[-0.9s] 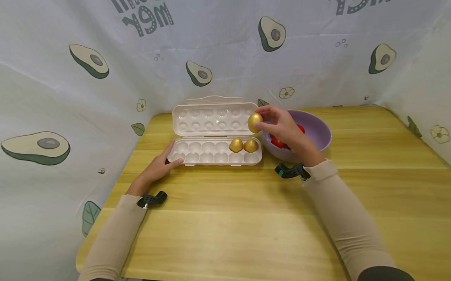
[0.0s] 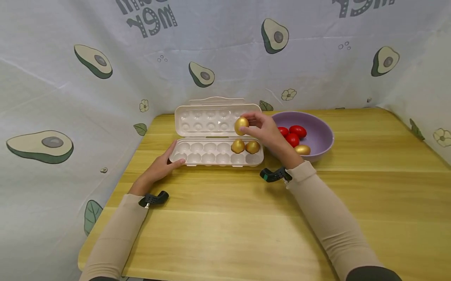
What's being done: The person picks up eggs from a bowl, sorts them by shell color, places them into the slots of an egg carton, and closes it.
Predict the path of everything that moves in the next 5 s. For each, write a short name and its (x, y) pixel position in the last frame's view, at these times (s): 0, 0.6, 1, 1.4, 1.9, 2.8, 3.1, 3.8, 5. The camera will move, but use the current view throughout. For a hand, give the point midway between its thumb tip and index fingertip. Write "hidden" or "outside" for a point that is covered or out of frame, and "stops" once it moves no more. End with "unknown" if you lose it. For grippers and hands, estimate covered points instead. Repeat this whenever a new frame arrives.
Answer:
golden egg: (242, 126) (234, 128) (230, 130) (228, 132) (225, 138) (224, 143) stops
right hand: (249, 123) (242, 124) (238, 127) (235, 130) (231, 135) (229, 143) (230, 143) (232, 141) (254, 131)

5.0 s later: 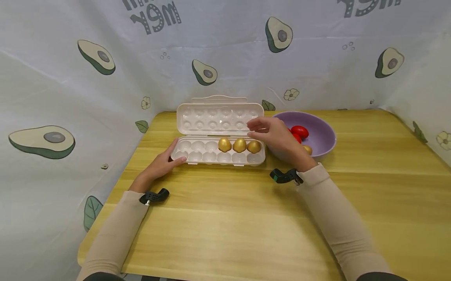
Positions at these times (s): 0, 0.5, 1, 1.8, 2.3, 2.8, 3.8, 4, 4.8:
golden egg: (307, 150) (307, 150) (307, 150) (307, 150) (307, 150) (299, 149) (297, 148) stops
right hand: (256, 130) (282, 134) (298, 134) (305, 142) (306, 144) (304, 147) stops

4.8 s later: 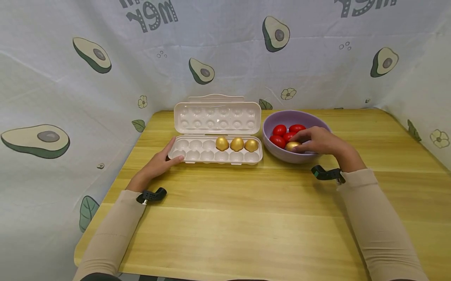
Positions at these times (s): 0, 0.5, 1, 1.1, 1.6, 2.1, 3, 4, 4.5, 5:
golden egg: (293, 146) (293, 145) (293, 143) (293, 144) (294, 142) (291, 136) (284, 128) (264, 125) (249, 123) (234, 124)
right hand: (302, 147) (301, 146) (301, 143) (302, 143) (303, 140) (300, 134) (293, 123) (273, 120) (257, 120) (241, 120)

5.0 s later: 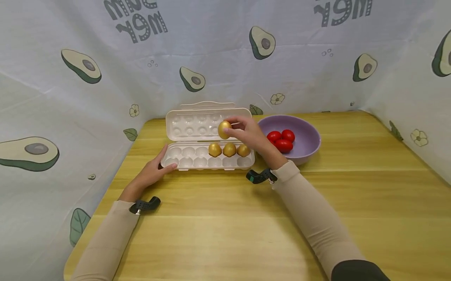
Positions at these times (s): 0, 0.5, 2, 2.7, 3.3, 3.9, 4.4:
golden egg: (225, 130) (211, 132) (200, 143) (200, 145) (200, 147) (200, 150) (201, 150)
right hand: (232, 125) (218, 127) (206, 140) (206, 143) stops

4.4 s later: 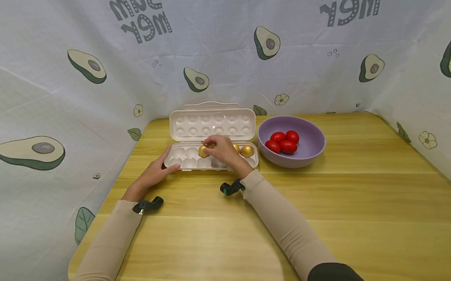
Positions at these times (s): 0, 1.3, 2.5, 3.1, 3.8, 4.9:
right hand: (210, 147) (217, 132) (263, 126) (275, 125) (277, 131) (275, 143)

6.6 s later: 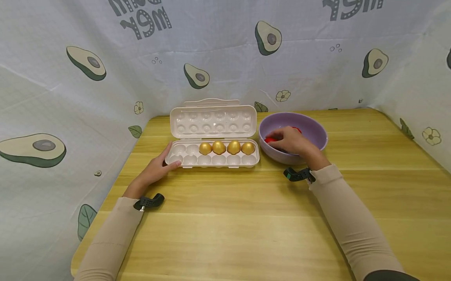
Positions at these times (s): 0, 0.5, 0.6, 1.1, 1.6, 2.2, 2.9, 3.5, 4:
red egg: (271, 140) (270, 137) (270, 137) (269, 134) (269, 131) (268, 130) (265, 130) (259, 134) (255, 141)
right hand: (277, 143) (275, 139) (275, 137) (276, 133) (276, 128) (275, 126) (272, 126) (266, 131) (262, 137)

